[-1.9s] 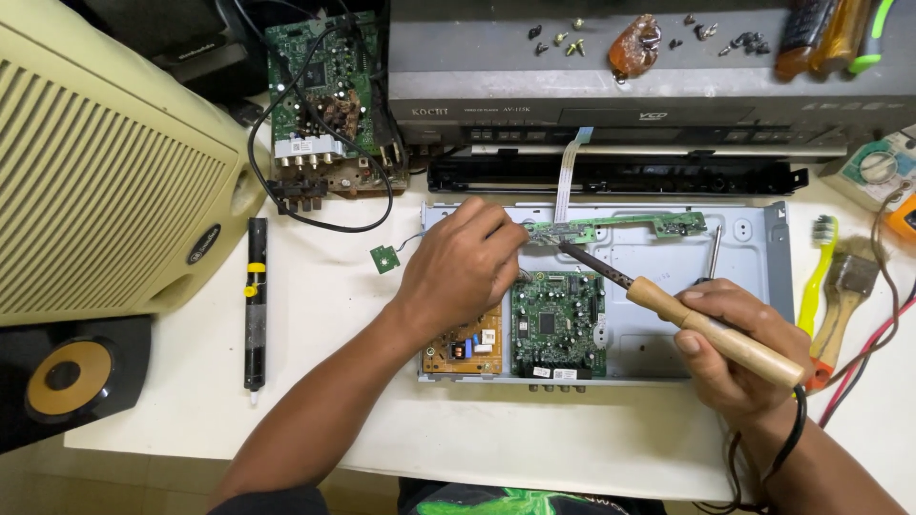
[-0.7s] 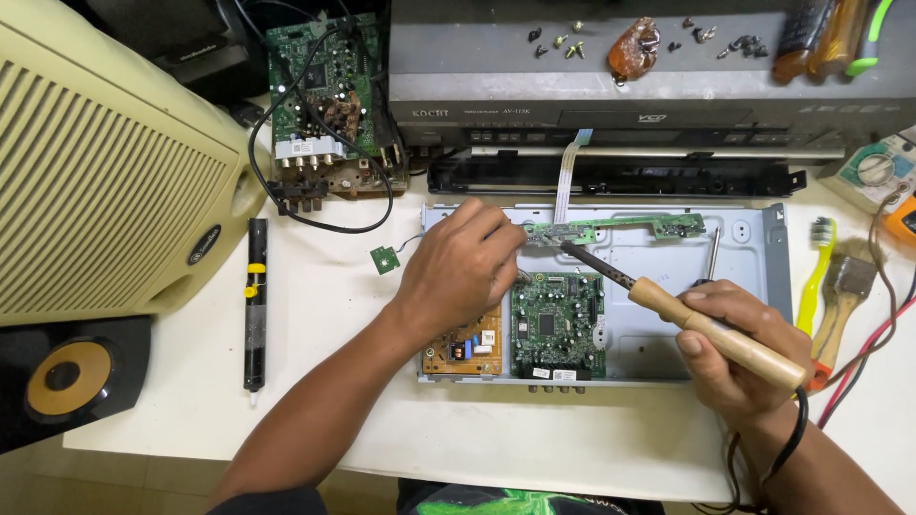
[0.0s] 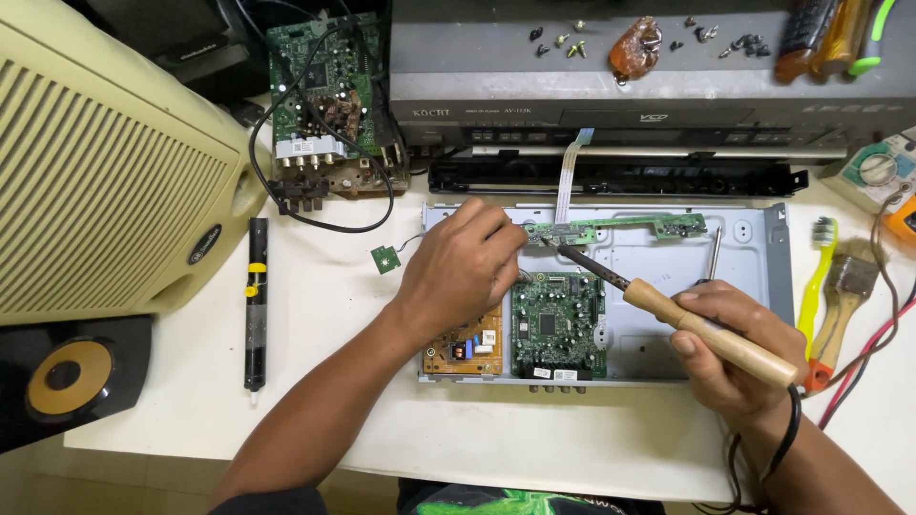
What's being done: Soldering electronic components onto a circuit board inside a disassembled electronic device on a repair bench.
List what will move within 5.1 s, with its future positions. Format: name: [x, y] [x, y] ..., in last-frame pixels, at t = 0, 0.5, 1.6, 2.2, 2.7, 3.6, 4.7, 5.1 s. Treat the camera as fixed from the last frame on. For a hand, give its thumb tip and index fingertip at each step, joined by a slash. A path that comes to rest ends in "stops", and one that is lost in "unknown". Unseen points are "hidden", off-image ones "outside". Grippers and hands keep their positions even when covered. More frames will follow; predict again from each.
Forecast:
wooden-handled soldering iron: [668, 312] [670, 312] [663, 313] [662, 313] [666, 313] [661, 312] [678, 313] [895, 358]
right hand: [681, 337]/[689, 303] [684, 339]/[693, 306] [677, 337]/[685, 305] [674, 336]/[684, 304] [678, 338]/[686, 305] [674, 339]/[684, 306] [694, 339]/[706, 307] [902, 388]/[853, 362]

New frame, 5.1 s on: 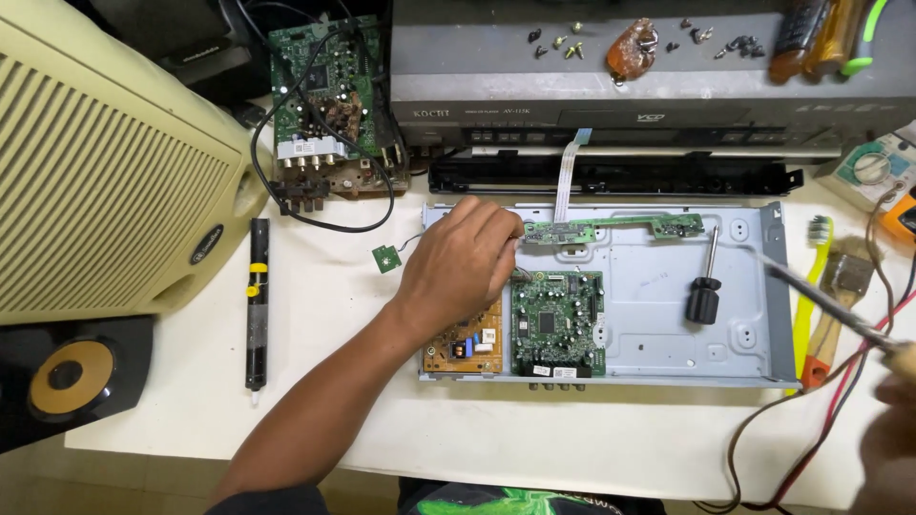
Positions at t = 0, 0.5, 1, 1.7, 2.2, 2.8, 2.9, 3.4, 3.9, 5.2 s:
wooden-handled soldering iron: [890, 352] hidden hidden [739, 289] [721, 303] [708, 299] [705, 297] [695, 293] [694, 294] [699, 302]
blue solder wire spool: hidden [504, 259] [513, 252] [514, 243] stops
left hand: [513, 240]/[516, 236] [527, 244]/[523, 240] [535, 244]/[533, 227] [530, 254]/[533, 213] [531, 252]/[536, 220] stops

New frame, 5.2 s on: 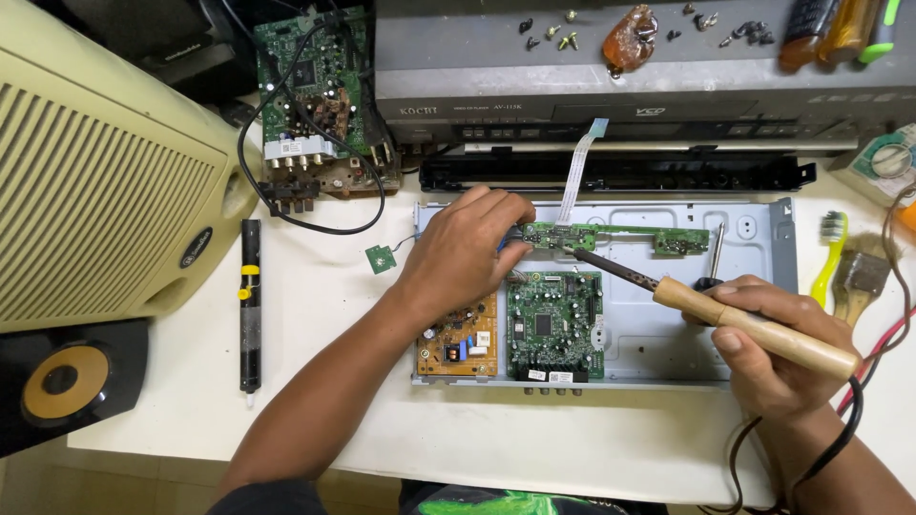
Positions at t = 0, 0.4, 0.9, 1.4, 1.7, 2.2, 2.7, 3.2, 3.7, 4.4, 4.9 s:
wooden-handled soldering iron: [701, 306] [698, 306] [701, 310] [699, 311] [718, 311] [719, 313] [718, 313] [714, 313] [689, 307] stops
right hand: [723, 330]/[729, 296] [721, 328]/[727, 294] [721, 333]/[726, 297] [720, 338]/[724, 299] [741, 335]/[751, 302] [742, 334]/[751, 302] [741, 332]/[749, 300] [738, 343]/[746, 304] [705, 334]/[718, 300] stops

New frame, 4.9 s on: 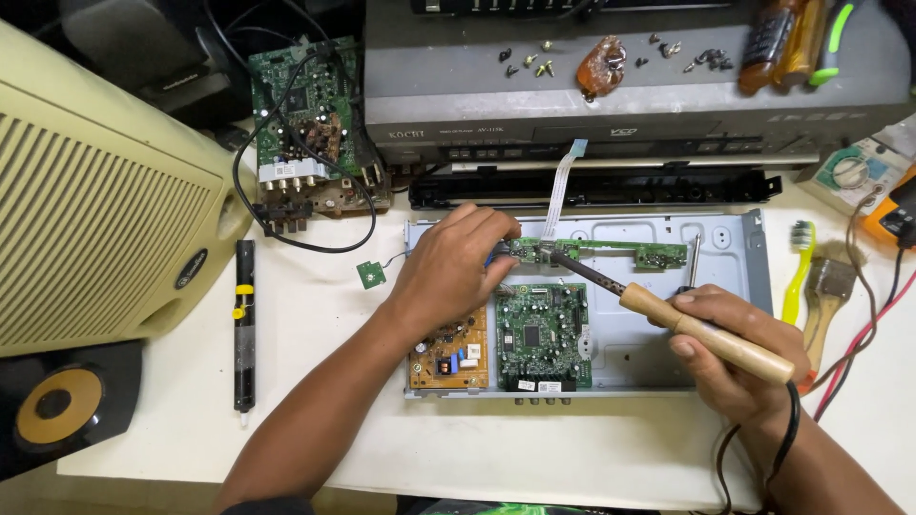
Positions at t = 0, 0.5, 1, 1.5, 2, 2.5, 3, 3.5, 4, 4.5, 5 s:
wooden-handled soldering iron: [663, 313] [665, 328] [655, 377] [652, 361] [662, 338] [663, 332] [663, 331] [660, 337] [661, 345] stops
long narrow green circuit board with ribbon cable: [587, 248] [596, 261] [588, 315] [588, 304] [597, 272] [601, 260] stops
blue solder wire spool: [497, 253] [496, 265] [488, 320] [486, 310] [490, 272] [494, 257] stops
left hand: [518, 265]/[514, 238] [517, 282]/[515, 253] [510, 332]/[511, 305] [511, 321]/[511, 295] [513, 285]/[514, 259] [517, 272]/[517, 247] stops
right hand: [679, 338]/[689, 305] [687, 358]/[688, 319] [678, 406]/[668, 368] [674, 387]/[662, 349] [679, 369]/[675, 328] [679, 365]/[682, 324] [661, 358]/[674, 324] [661, 361]/[672, 330] [665, 369]/[671, 339] [669, 372]/[678, 344] [674, 373]/[681, 345]

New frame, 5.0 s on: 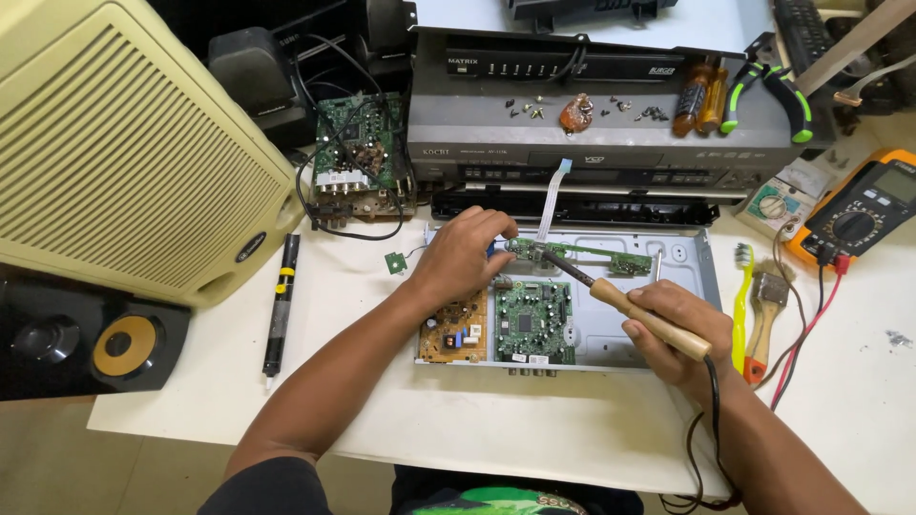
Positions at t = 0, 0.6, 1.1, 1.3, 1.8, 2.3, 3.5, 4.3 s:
wooden-handled soldering iron: [618, 300] [614, 302] [610, 305] [607, 311] [609, 313] [616, 310] [659, 301] [662, 339]
long narrow green circuit board with ribbon cable: [574, 252] [574, 252] [574, 251] [573, 251] [574, 252] [577, 255] [582, 239] [623, 214]
left hand: [510, 258]/[511, 238] [509, 258]/[511, 238] [511, 258]/[511, 239] [512, 258]/[511, 239] [511, 259]/[513, 239] [511, 268]/[515, 238] [522, 261]/[519, 218] [541, 255]/[514, 203]
right hand: [627, 317]/[632, 297] [619, 317]/[626, 295] [614, 326]/[619, 306] [611, 331]/[614, 313] [614, 333]/[619, 313] [619, 327]/[626, 309] [669, 329]/[684, 305] [676, 378]/[697, 347]

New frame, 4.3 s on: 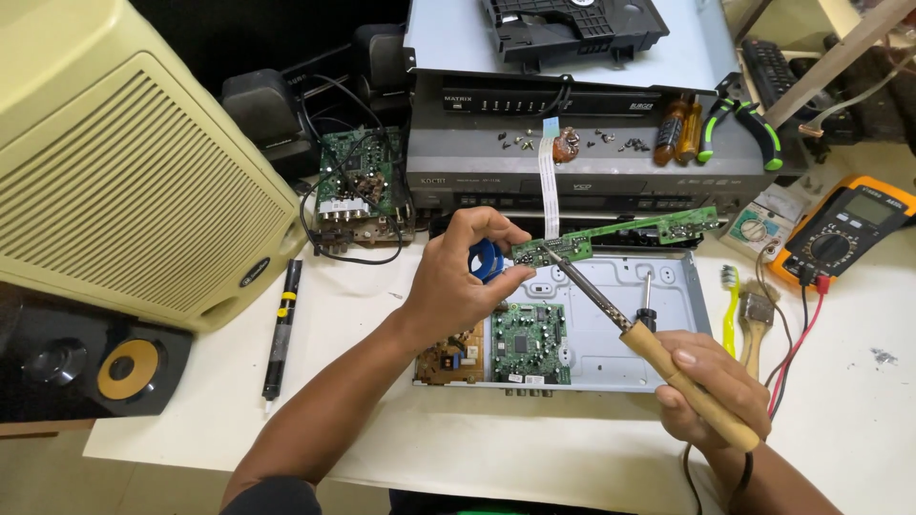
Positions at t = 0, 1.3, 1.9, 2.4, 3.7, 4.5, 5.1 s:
right hand: [666, 391]/[684, 360] [664, 395]/[686, 365] [660, 394]/[682, 366] [668, 394]/[689, 367] [650, 393]/[669, 368] [650, 394]/[657, 370] [657, 397]/[657, 375]

